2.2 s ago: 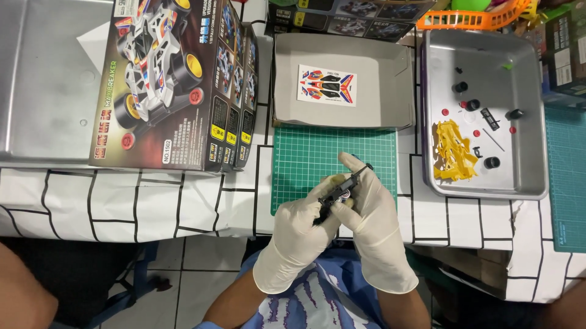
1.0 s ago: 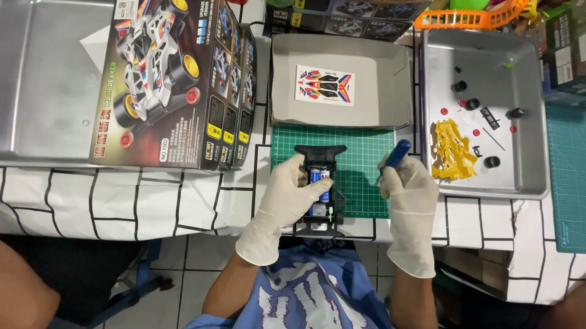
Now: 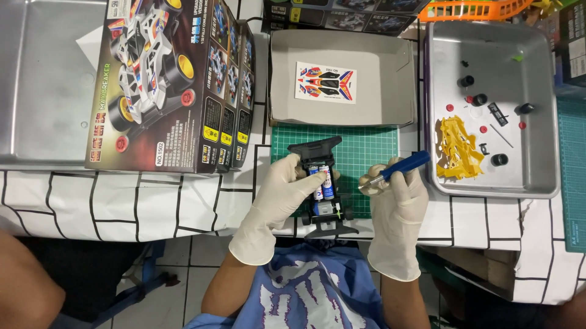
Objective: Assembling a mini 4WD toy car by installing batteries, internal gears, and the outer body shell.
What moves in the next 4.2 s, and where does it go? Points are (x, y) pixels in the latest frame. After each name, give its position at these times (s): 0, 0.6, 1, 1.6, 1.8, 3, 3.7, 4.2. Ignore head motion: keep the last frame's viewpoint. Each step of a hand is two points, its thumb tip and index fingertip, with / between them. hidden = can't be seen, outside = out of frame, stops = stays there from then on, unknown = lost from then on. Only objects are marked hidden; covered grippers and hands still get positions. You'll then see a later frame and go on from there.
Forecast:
black toy car chassis with batteries: (321, 186) (323, 191) (326, 199) (327, 202) (327, 202) (325, 203) (320, 191) (328, 178)
blue-handled screwdriver: (396, 170) (385, 178) (382, 183) (375, 193) (372, 194) (370, 204) (380, 170) (377, 174)
left hand: (324, 174)/(327, 165) (330, 194)/(327, 178) (336, 194)/(332, 188) (334, 194)/(336, 187) (335, 194)/(336, 187) (334, 200)/(334, 192) (327, 182)/(328, 174) (338, 168)/(336, 158)
right hand: (395, 173)/(392, 163) (382, 181)/(380, 169) (376, 185)/(384, 173) (363, 193)/(379, 183) (361, 196)/(377, 185) (356, 198)/(367, 195) (380, 177)/(386, 161) (342, 210)/(338, 205)

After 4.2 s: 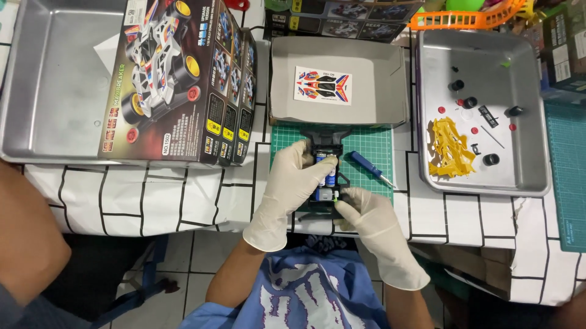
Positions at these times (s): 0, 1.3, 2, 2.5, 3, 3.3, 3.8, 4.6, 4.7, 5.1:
black toy car chassis with batteries: (325, 172) (324, 164) (324, 164) (322, 159) (316, 159) (313, 164) (312, 167) (304, 158) (313, 172) (318, 179)
left hand: (333, 161)/(332, 152) (331, 171)/(324, 171) (330, 172)/(326, 171) (326, 168)/(324, 166) (326, 167)/(322, 175) (338, 178)/(337, 183) (339, 178)/(334, 174) (316, 173)/(309, 159) (323, 191)/(320, 178) (327, 170)/(329, 179)
right hand: (338, 204)/(335, 200) (337, 193)/(333, 188) (337, 194)/(334, 188) (342, 193)/(338, 176) (336, 197)/(329, 194) (332, 192)/(328, 184) (333, 190)/(329, 177) (363, 212)/(355, 218) (371, 187)/(377, 176) (362, 165)/(374, 146)

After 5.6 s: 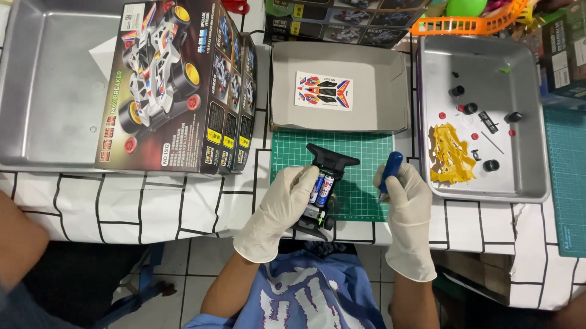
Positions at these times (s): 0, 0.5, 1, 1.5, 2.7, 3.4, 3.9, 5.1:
blue-handled screwdriver: (389, 175) (360, 183) (341, 188) (340, 188) (359, 191) stops
left hand: (318, 169)/(326, 190) (320, 172)/(317, 192) (314, 177)/(315, 176) (321, 175)/(324, 186) (319, 172)/(317, 188) (330, 182)/(322, 190) (320, 177)/(322, 187) (330, 187)/(326, 186)
right hand: (387, 177)/(383, 168) (348, 178)/(349, 173) (334, 180)/(335, 174) (337, 188)/(332, 175) (343, 194)/(343, 177) (339, 192)/(341, 175) (342, 186)/(341, 173) (340, 194)/(341, 179)

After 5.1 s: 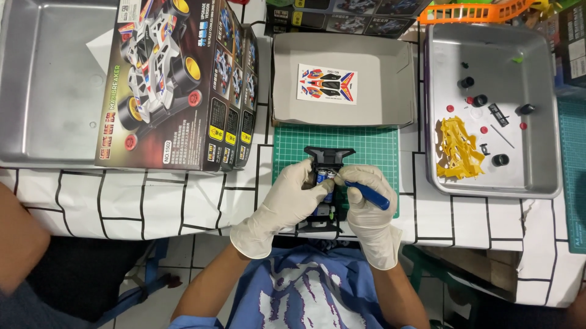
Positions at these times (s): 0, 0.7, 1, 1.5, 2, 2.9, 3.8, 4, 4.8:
black toy car chassis with batteries: (324, 192) (324, 192) (324, 192) (323, 191) (323, 189) (318, 194) (313, 160) (327, 164) (323, 190)
blue-handled screwdriver: (362, 190) (362, 190) (362, 190) (363, 190) (362, 188) (368, 167) stops
left hand: (334, 184)/(329, 182) (333, 184)/(329, 184) (333, 184)/(331, 182) (332, 184)/(330, 182) (332, 182)/(332, 178) (328, 187)/(322, 182) (309, 160)/(303, 167) (319, 175)/(317, 187) (327, 165)/(319, 163)
right hand: (343, 191)/(345, 175) (344, 191)/(344, 176) (343, 191)/(343, 176) (344, 191)/(344, 176) (346, 187)/(348, 173) (326, 180)/(319, 169) (347, 206)/(347, 193) (356, 190)/(349, 188) (342, 169)/(337, 161)

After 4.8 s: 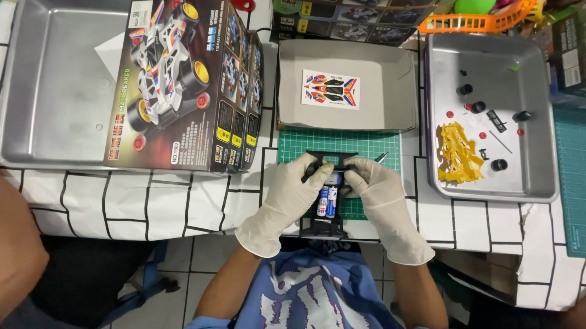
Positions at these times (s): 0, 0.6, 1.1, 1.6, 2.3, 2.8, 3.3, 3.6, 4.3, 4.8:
black toy car chassis with batteries: (328, 195) (327, 195) (326, 197) (332, 195) (329, 194) (333, 197) (330, 195) (329, 195) (335, 184) (341, 172)
left hand: (332, 170)/(324, 168) (329, 165)/(329, 169) (328, 167)/(330, 167) (329, 173)/(329, 169) (314, 165)/(318, 163) (326, 176)/(324, 166) (325, 176)/(325, 164) (324, 175)/(324, 164) (334, 188)/(328, 159) (335, 186)/(319, 163)
right hand: (347, 174)/(342, 166) (345, 177)/(343, 164) (345, 180)/(345, 165) (351, 179)/(353, 164) (348, 178)/(348, 163) (349, 179)/(350, 165) (347, 178)/(350, 164) (348, 178)/(350, 165) (356, 170)/(360, 148) (371, 179)/(369, 167)

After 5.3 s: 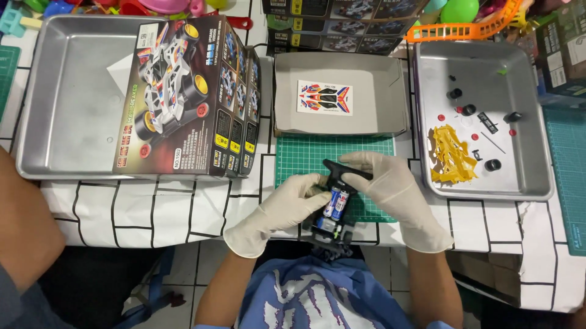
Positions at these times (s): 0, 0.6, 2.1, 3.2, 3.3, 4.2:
black toy car chassis with batteries: (337, 207) (329, 191) (323, 185) stops
left hand: (329, 198)/(333, 181) (326, 187)/(327, 177) (321, 188)/(315, 173) (318, 170)/(317, 166) (317, 170)/(317, 163) (322, 181)/(315, 161)
right hand: (347, 178)/(344, 159) (332, 177)/(334, 166) (321, 173)/(327, 169) (355, 177)/(356, 172) (357, 176)/(359, 171) (356, 174)/(355, 165)

